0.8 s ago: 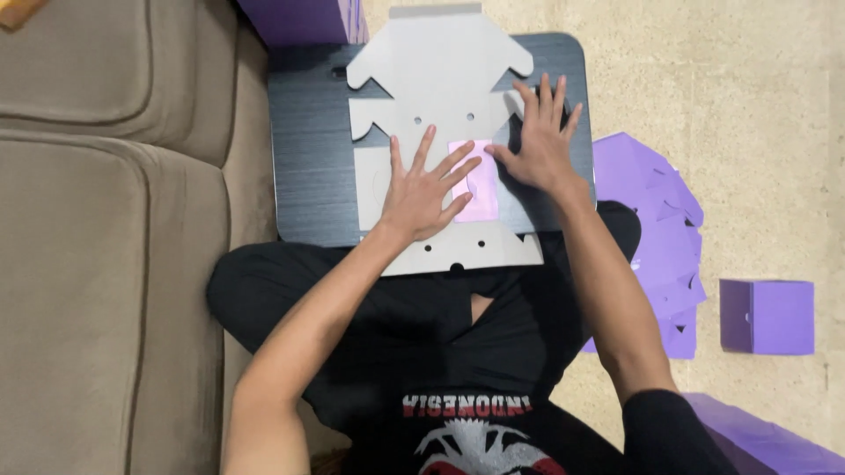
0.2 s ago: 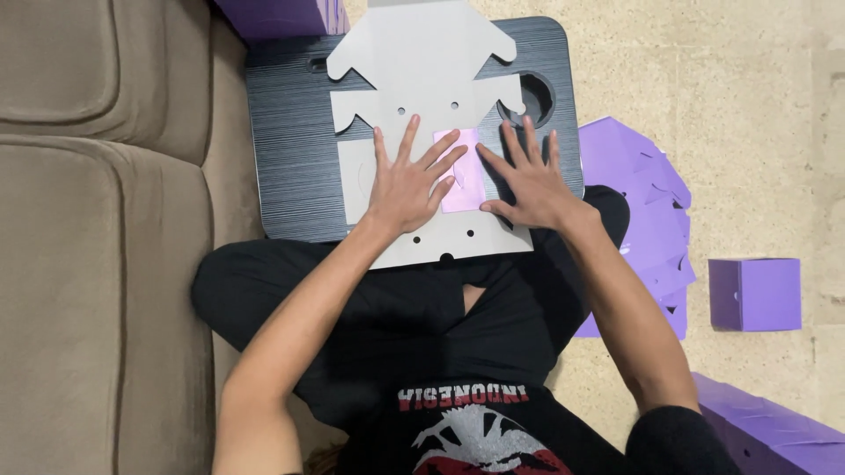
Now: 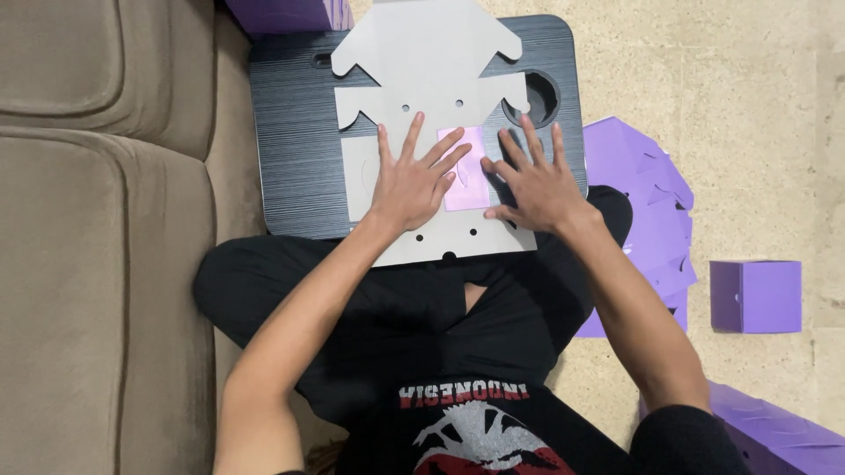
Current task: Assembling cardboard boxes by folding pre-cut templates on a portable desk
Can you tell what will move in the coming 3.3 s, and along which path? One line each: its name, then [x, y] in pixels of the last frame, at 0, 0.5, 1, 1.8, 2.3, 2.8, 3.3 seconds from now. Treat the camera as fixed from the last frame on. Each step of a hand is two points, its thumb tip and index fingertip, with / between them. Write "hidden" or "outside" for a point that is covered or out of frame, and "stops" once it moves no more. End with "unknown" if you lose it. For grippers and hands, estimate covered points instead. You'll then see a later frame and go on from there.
left hand: [452, 174]/[472, 144] [450, 173]/[471, 145] [452, 176]/[471, 146] [427, 140]/[432, 112] [358, 137]/[318, 138] [365, 138]/[342, 162] [363, 134]/[341, 112]
right hand: [477, 217]/[488, 168] [477, 246]/[483, 200] [476, 255]/[489, 214] [419, 189]/[429, 151] [422, 180]/[435, 136] [428, 180]/[432, 135] [429, 181]/[433, 135]

